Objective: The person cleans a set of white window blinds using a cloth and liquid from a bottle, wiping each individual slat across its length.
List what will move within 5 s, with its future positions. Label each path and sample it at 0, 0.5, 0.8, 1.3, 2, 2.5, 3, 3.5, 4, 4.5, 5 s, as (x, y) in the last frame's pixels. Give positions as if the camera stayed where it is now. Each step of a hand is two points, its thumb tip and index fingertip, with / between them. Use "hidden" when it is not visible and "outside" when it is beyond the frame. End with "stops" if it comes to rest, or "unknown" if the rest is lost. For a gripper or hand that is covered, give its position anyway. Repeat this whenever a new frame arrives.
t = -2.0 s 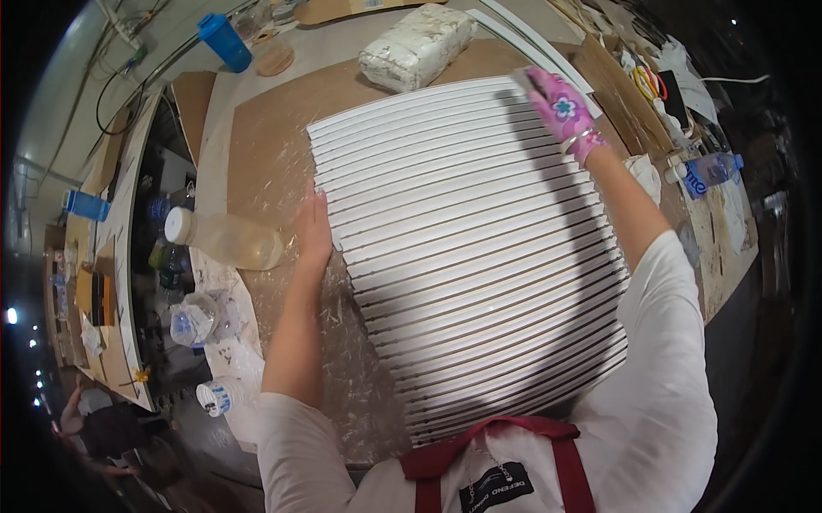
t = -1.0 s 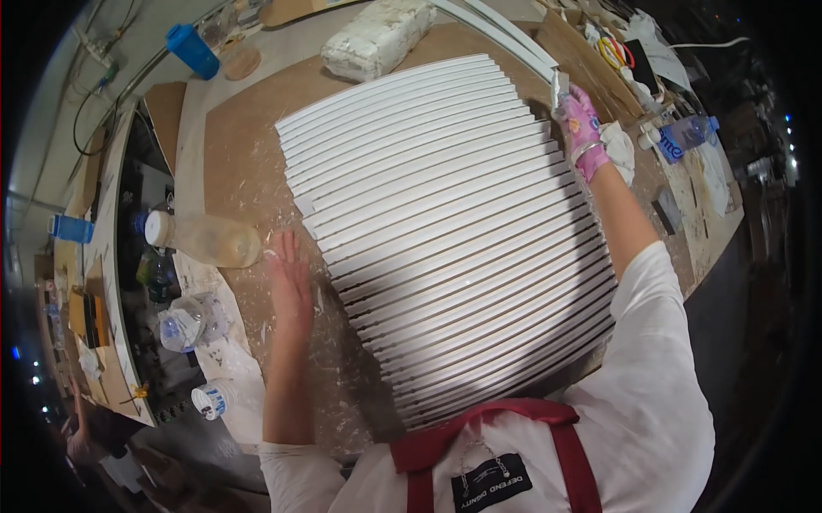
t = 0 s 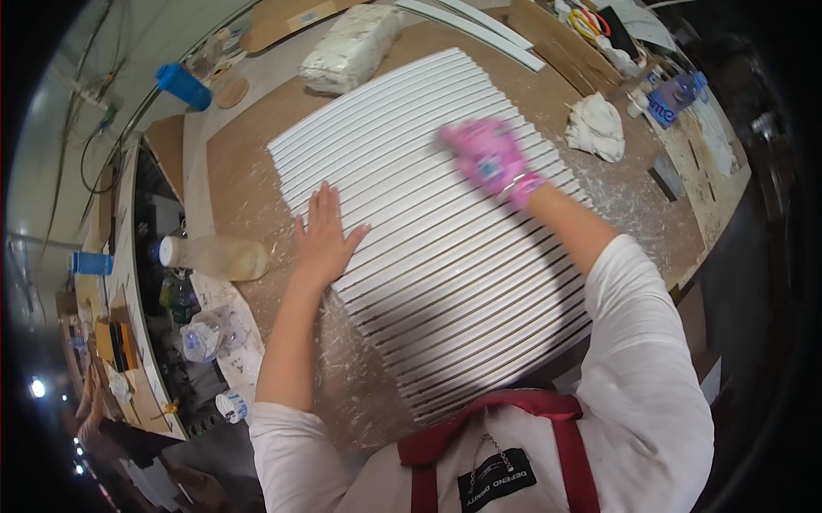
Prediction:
small gray sanding pad: (444, 137) (367, 186) (595, 114) (555, 317) (309, 197) (279, 273) (264, 323) (255, 366) stops
left hand: (364, 229)/(330, 190) (372, 240)/(334, 199) (375, 230)/(337, 188) (538, 322)/(549, 293) (316, 209)/(313, 185) (279, 280)/(266, 258) (268, 356)/(253, 344) (424, 416)/(408, 411) (419, 412)/(403, 410) (410, 413)/(384, 399) (419, 411)/(384, 399)
right hand: (461, 145)/(457, 136) (390, 192)/(392, 187) (598, 128)/(597, 109) (553, 328)/(561, 283) (528, 331)/(538, 292) (531, 325)/(538, 288) (539, 319)/(542, 289) (577, 300)/(584, 272) (619, 297)/(620, 284) (647, 193)/(644, 170) (613, 107)/(610, 107)

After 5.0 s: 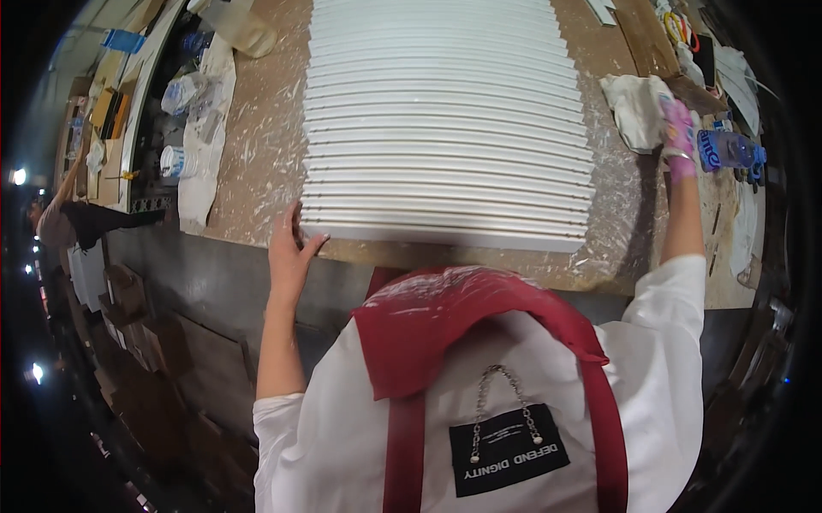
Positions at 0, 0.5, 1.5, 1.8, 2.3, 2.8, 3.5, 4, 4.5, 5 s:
white cloth: (638, 110) (457, 139) (649, 227) (538, 183) (480, 129) (441, 128) (465, 166) (264, 165) (345, 136) (366, 112)
left hand: (321, 236)/(297, 206) (368, 228)/(361, 176) (362, 221)/(350, 166) (357, 223)/(346, 169) (355, 228)/(344, 173) (403, 228)/(398, 153) (459, 200)/(460, 163) (282, 200)/(276, 182) (355, 174)/(349, 156) (365, 148)/(361, 124)
right hand: (662, 100)/(659, 101) (436, 209)/(423, 185) (618, 241)/(614, 233) (541, 230)/(542, 222) (505, 179)/(501, 173) (480, 175)/(482, 166) (503, 237)/(524, 162) (491, 239)/(494, 186) (489, 240)/(491, 186) (488, 239)/(488, 176)

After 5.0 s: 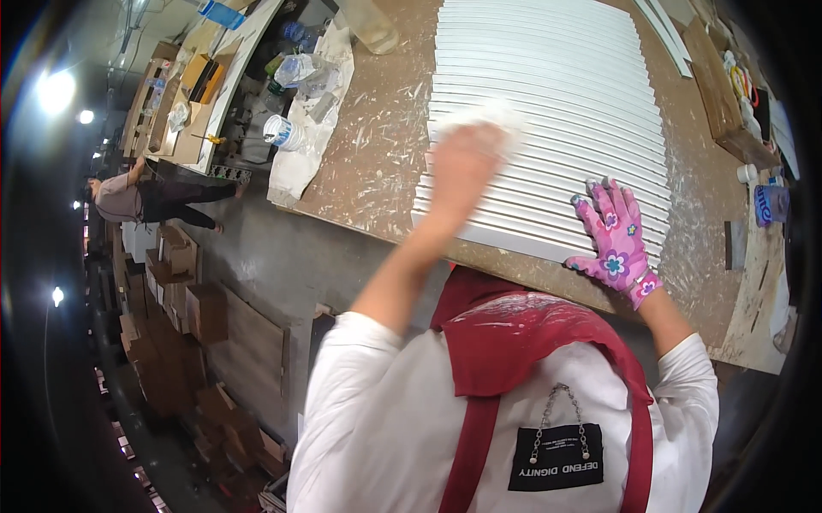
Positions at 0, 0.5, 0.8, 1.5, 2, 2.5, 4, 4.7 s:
white cloth: (485, 124) (480, 125) (387, 117) (515, 111) (504, 95) (466, 92) (406, 84) (489, 95)
left hand: (483, 156)/(483, 133) (479, 142)/(477, 129) (401, 129)/(397, 118) (501, 127)/(505, 115) (501, 113)/(503, 98) (471, 98)/(475, 89) (420, 89)/(419, 78) (497, 110)/(501, 100)
right hand: (573, 261)/(583, 203) (572, 259)/(581, 202) (579, 243)/(591, 189) (599, 191)/(608, 148) (598, 192)/(606, 148) (597, 189)/(604, 146) (599, 184)/(603, 143) (595, 163)/(597, 121)

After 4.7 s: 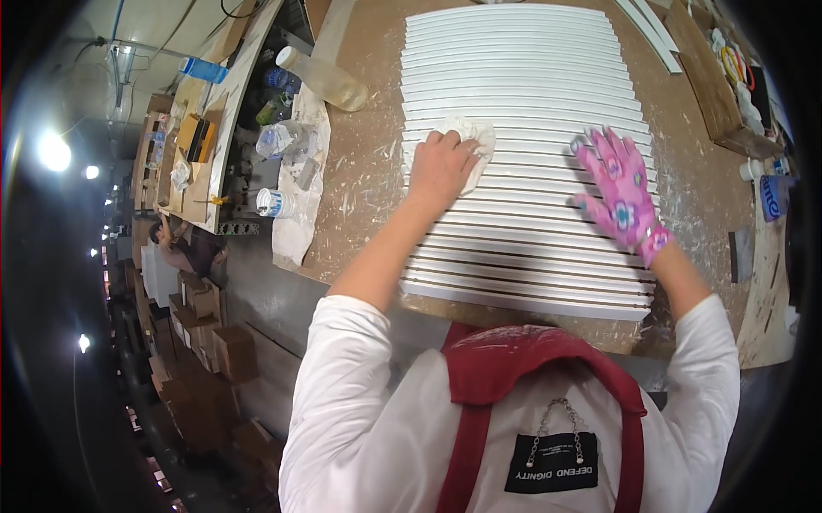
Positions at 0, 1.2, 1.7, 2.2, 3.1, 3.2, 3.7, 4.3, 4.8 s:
white cloth: (462, 145) (385, 123) (372, 141) (397, 92) (505, 81) (597, 113) (669, 187) (594, 173) (619, 184)
left hand: (473, 160)/(475, 148) (384, 119)/(380, 115) (384, 133)/(382, 125) (405, 103)/(402, 93) (511, 94)/(496, 71) (573, 147)/(566, 104) (424, 144)/(403, 134) (470, 177)/(463, 141) (475, 203)/(475, 173)
right hand: (579, 204)/(578, 157) (581, 169)/(581, 130) (589, 139)/(584, 109) (588, 137)/(585, 108) (596, 118)/(595, 87) (608, 115)/(599, 86) (667, 179)/(668, 159) (598, 202)/(587, 174) (622, 206)/(627, 180)

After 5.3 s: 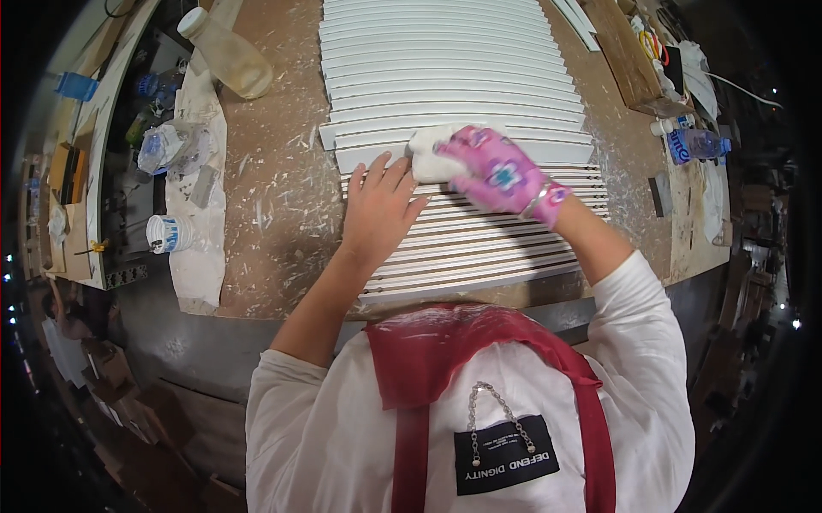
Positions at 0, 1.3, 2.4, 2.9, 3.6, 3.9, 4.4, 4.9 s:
white cloth: (435, 154) (574, 113) (539, 124) (548, 191) (548, 163) (635, 167) (508, 174) (492, 112)
left hand: (419, 199)/(416, 170) (420, 177)/(409, 137) (445, 161)/(435, 111) (467, 284)/(489, 216) (476, 199)/(488, 147) (475, 177)/(479, 134) (479, 182)/(480, 135) (435, 117)/(427, 75)
right hand: (464, 172)/(451, 139) (576, 133)/(576, 109) (565, 135)/(557, 116) (557, 208)/(551, 197) (556, 184)/(550, 174) (614, 177)/(620, 167) (529, 190)/(519, 177) (519, 127)/(510, 108)

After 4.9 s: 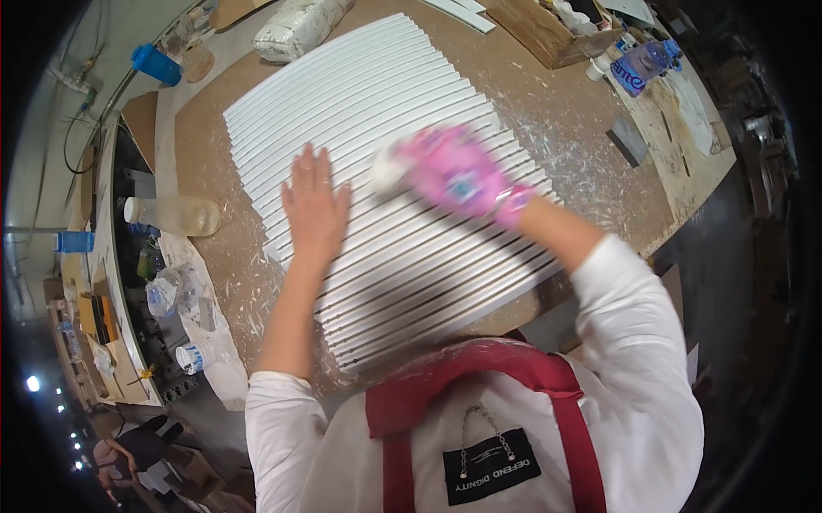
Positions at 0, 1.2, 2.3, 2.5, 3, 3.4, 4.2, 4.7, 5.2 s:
white cloth: (396, 168) (476, 56) (354, 70) (347, 101) (372, 80) (313, 99) (360, 33) (378, 27) (426, 6)
right hand: (428, 168)/(413, 154) (468, 74)/(460, 61) (414, 62)/(408, 51) (368, 114)/(356, 108) (393, 78)/(382, 78) (337, 95)/(325, 92) (377, 35)/(372, 26) (394, 30)/(389, 18) (433, 5)/(438, 5)

